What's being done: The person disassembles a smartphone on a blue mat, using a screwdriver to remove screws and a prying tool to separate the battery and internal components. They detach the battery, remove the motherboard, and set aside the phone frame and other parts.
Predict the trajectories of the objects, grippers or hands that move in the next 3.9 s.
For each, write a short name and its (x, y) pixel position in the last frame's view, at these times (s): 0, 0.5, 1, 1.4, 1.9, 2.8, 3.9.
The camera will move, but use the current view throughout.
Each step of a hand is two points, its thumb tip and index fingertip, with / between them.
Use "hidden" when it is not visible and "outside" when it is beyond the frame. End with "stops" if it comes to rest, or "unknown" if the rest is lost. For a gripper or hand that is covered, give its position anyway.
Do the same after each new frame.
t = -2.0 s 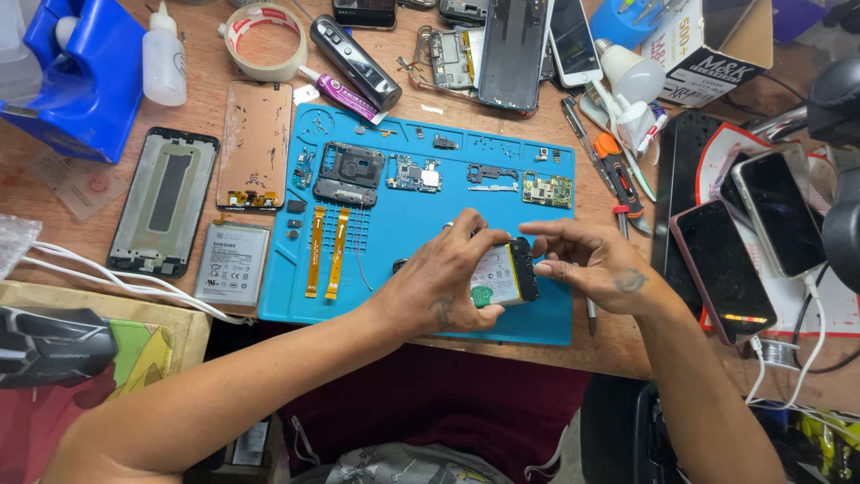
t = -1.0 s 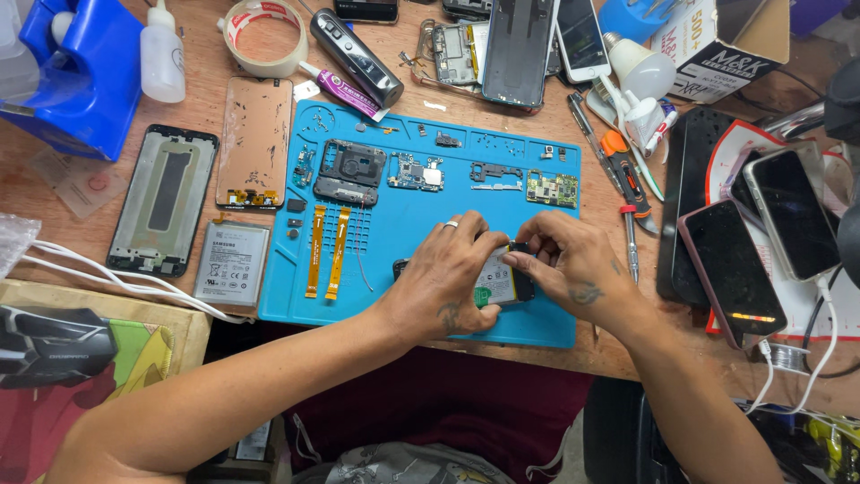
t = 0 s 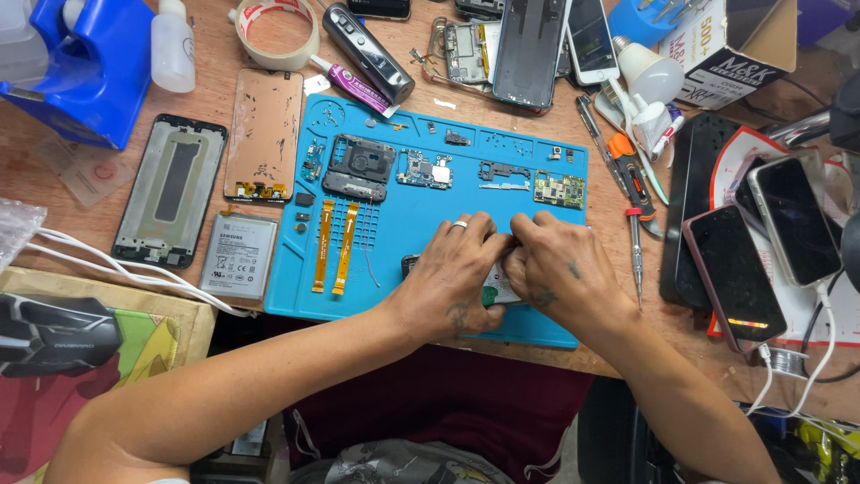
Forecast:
opened smartphone with silver battery and green sticker: (484, 280) (481, 270) (487, 253) (482, 252) stops
black plastic speaker cover: (527, 282) (526, 285) (518, 298) (517, 305) stops
left hand: (494, 310)/(501, 247) (489, 304)/(516, 241) (471, 286)/(502, 256) (513, 336)/(504, 288) (503, 333)/(496, 309) (505, 331)/(500, 311) (506, 334)/(512, 298)
right hand: (517, 255)/(523, 241) (529, 257)/(535, 252) (539, 307)/(535, 275) (533, 314)/(525, 285) (531, 320)/(527, 285) (532, 323)/(530, 292) (536, 314)/(519, 291)

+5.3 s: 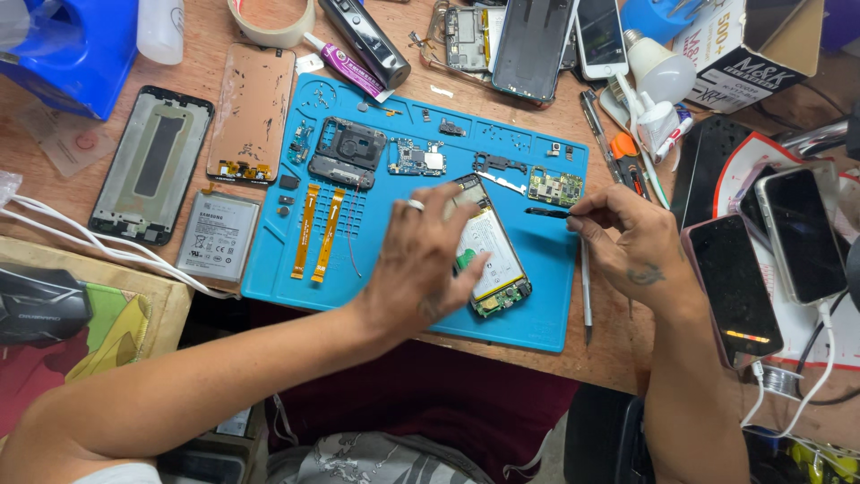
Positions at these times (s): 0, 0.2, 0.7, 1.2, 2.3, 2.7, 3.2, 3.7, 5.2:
opened smartphone with silver battery and green sticker: (484, 246) (482, 247) (481, 269) (479, 274) (473, 268) (474, 269) (474, 268) (470, 266) (472, 278)
black plastic speaker cover: (547, 212) (544, 213) (498, 197) stops
left hand: (481, 259)/(469, 211) (469, 243)/(449, 209) (475, 278)/(453, 231) (471, 311)/(481, 243) (462, 301)/(464, 238) (465, 303)/(465, 237) (464, 306)/(467, 236) (456, 310)/(456, 231) (481, 324)/(453, 247)
right hand: (572, 223)/(576, 210) (566, 222)/(571, 208) (519, 215)/(525, 209) (514, 221)/(506, 211) (553, 269)/(549, 254) (543, 272)/(545, 259) (568, 261)/(563, 250) (537, 280)/(540, 256) (608, 261)/(575, 278)

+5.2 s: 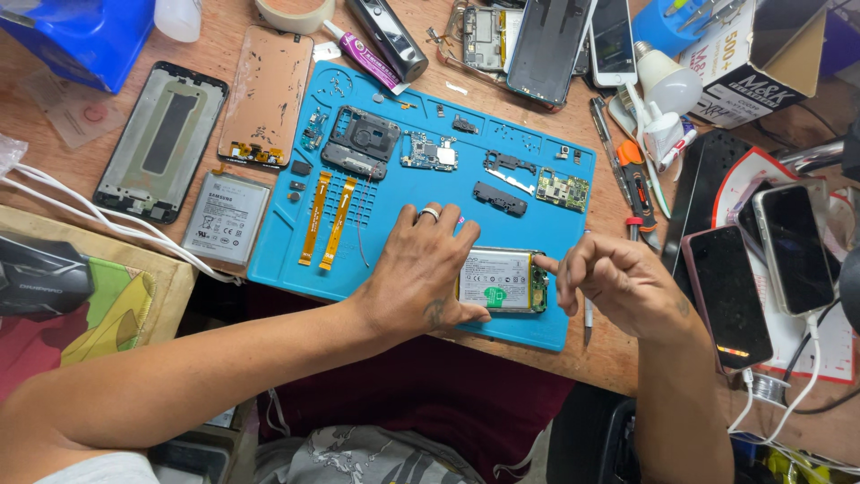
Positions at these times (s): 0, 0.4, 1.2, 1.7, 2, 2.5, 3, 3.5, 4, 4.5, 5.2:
right hand: (613, 267)/(578, 283) (595, 262)/(568, 272) (629, 249)/(580, 256) (616, 258)/(564, 264) (618, 263)/(563, 264) (609, 271)/(556, 267) (657, 241)/(573, 261) (663, 208)/(578, 237) (650, 249)/(551, 258) (643, 222)/(568, 237) (665, 207)/(589, 220)

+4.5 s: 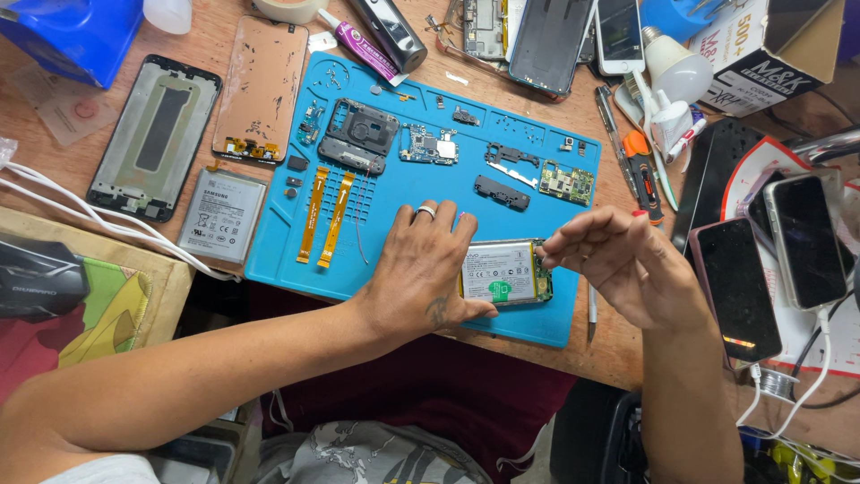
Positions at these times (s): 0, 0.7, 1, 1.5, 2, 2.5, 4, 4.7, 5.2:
right hand: (650, 215)/(571, 230) (672, 199)/(593, 212) (663, 205)/(580, 217) (630, 251)/(551, 242) (652, 195)/(584, 196) (653, 218)/(577, 209) (656, 214)/(579, 194) (620, 210)/(562, 187) (602, 226)/(578, 194)

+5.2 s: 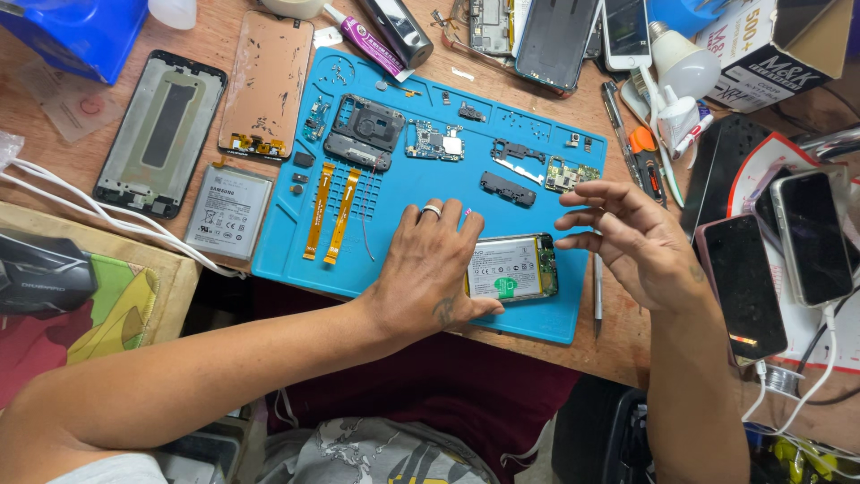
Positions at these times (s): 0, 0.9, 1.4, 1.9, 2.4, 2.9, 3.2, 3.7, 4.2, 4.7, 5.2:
opened smartphone with silver battery and green sticker: (482, 270) (488, 267) (488, 269) (492, 266) (491, 270) (498, 272) (503, 272) stops
left hand: (494, 321)/(465, 236) (500, 308)/(471, 251) (503, 308)/(475, 250) (504, 309)/(473, 249) (493, 310)/(474, 243) (497, 314)/(479, 235) (501, 318)/(479, 238) (499, 319)/(482, 237) (502, 319)/(484, 236) (501, 323)/(489, 216) (473, 312)/(473, 227)
right hand: (610, 222)/(585, 190) outside outside outside (583, 148)/(599, 132) (582, 255)/(578, 223) (567, 299)/(563, 248) (562, 268)/(559, 243) (563, 260)/(565, 249) (563, 248)/(570, 240) (564, 250)/(562, 225)

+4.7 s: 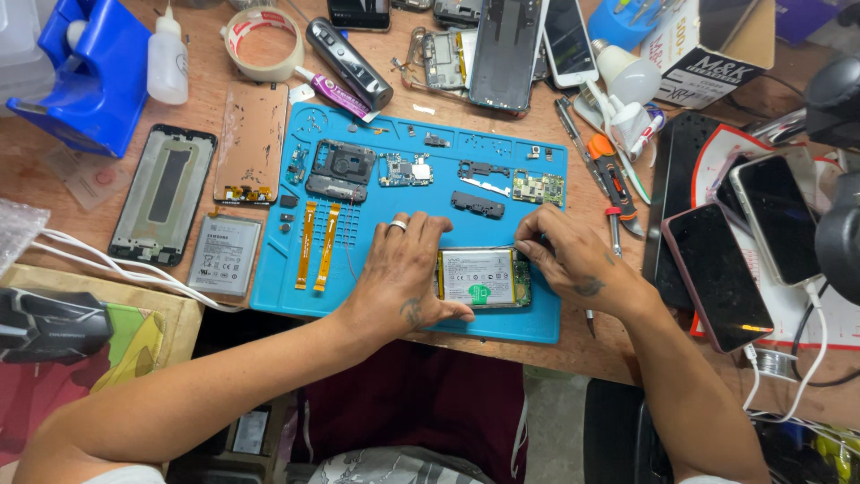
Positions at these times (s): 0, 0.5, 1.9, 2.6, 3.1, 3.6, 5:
thin black antenna cable: hidden hidden (490, 224) (483, 261) (513, 262) (548, 250) (539, 237)
left hand: (469, 326)/(444, 229) (441, 319)/(430, 240) (452, 228)/(452, 222) (470, 266)/(464, 258) (474, 270)/(460, 236) (465, 320)/(468, 252) (440, 318)/(456, 254)
right hand: (517, 249)/(524, 241) (518, 250)/(514, 228) (529, 232)/(534, 226) (499, 280)/(496, 270) (514, 273)/(517, 271) (557, 250)/(566, 261) (526, 311)/(521, 280)

